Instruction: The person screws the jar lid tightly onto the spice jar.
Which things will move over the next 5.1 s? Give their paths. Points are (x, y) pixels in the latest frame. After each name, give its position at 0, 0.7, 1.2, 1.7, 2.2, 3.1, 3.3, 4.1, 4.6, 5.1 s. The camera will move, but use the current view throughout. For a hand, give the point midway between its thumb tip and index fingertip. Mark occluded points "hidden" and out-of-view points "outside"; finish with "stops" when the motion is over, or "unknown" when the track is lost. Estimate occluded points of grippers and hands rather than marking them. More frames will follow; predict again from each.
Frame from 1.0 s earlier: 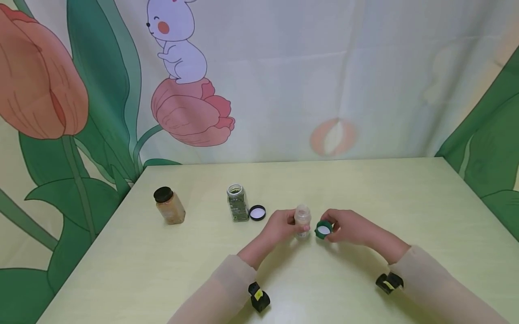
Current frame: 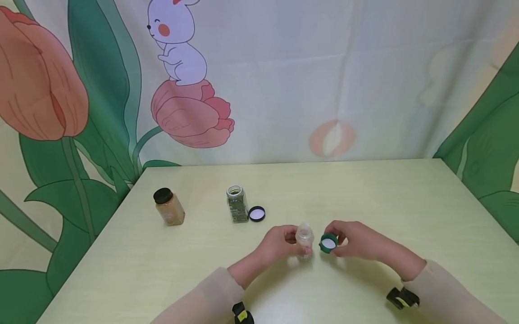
green jar lid: (328, 242) (331, 245) (326, 234) (322, 226) (321, 224) (319, 221) (318, 221) (307, 222) stops
right hand: (314, 238) (315, 239) (311, 229) (308, 223) (307, 221) (302, 219) (301, 219) (293, 223) stops

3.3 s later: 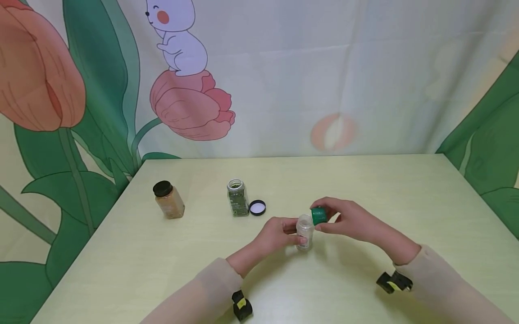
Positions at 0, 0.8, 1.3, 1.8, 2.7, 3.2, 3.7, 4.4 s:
green jar lid: (319, 215) (308, 216) stops
right hand: (302, 214) (293, 217) stops

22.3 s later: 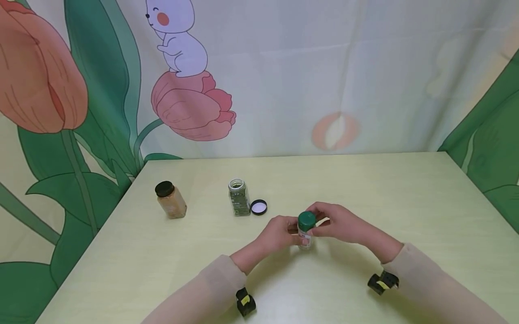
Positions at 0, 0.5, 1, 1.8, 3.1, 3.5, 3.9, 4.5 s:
small clear spice jar: (305, 237) (305, 237) (305, 237) (296, 238) (269, 236) (264, 234) (254, 232) (237, 227)
green jar lid: (307, 220) (307, 220) (305, 221) (295, 221) (266, 219) (261, 217) (251, 216) (233, 211)
left hand: (298, 228) (298, 227) (296, 227) (289, 228) (265, 224) (260, 223) (251, 223) (235, 219)
right hand: (295, 219) (294, 218) (304, 220) (306, 227) stops

